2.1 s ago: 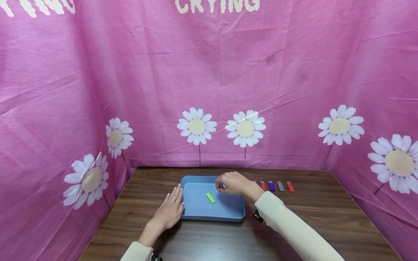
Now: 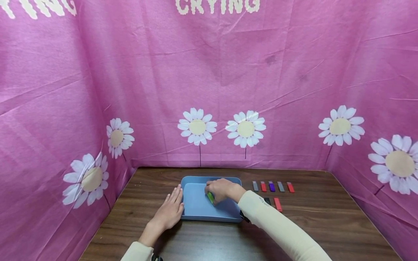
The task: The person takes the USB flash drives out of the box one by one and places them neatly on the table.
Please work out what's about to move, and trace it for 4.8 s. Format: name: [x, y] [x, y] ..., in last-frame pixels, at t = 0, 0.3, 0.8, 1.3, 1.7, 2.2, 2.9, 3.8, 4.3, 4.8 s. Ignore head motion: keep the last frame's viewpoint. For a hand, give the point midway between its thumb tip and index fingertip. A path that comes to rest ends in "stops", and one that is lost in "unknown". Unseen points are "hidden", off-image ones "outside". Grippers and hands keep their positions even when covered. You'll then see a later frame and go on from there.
lime green USB flash drive: [211, 197] [211, 196] [217, 194] [226, 191] [234, 190] [244, 192] [258, 194] [278, 197] [286, 202] [286, 205]
right hand: [213, 203] [214, 201] [220, 199] [229, 195] [237, 193] [247, 195] [262, 197] [282, 200] [290, 207] [292, 210]

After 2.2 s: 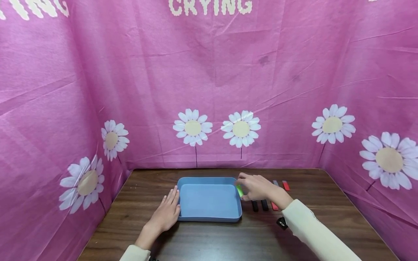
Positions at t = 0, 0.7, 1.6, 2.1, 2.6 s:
lime green USB flash drive: [240, 191] [254, 192] [273, 195] [282, 200] [281, 203]
right hand: [243, 194] [257, 195] [278, 198] [286, 205] [287, 208]

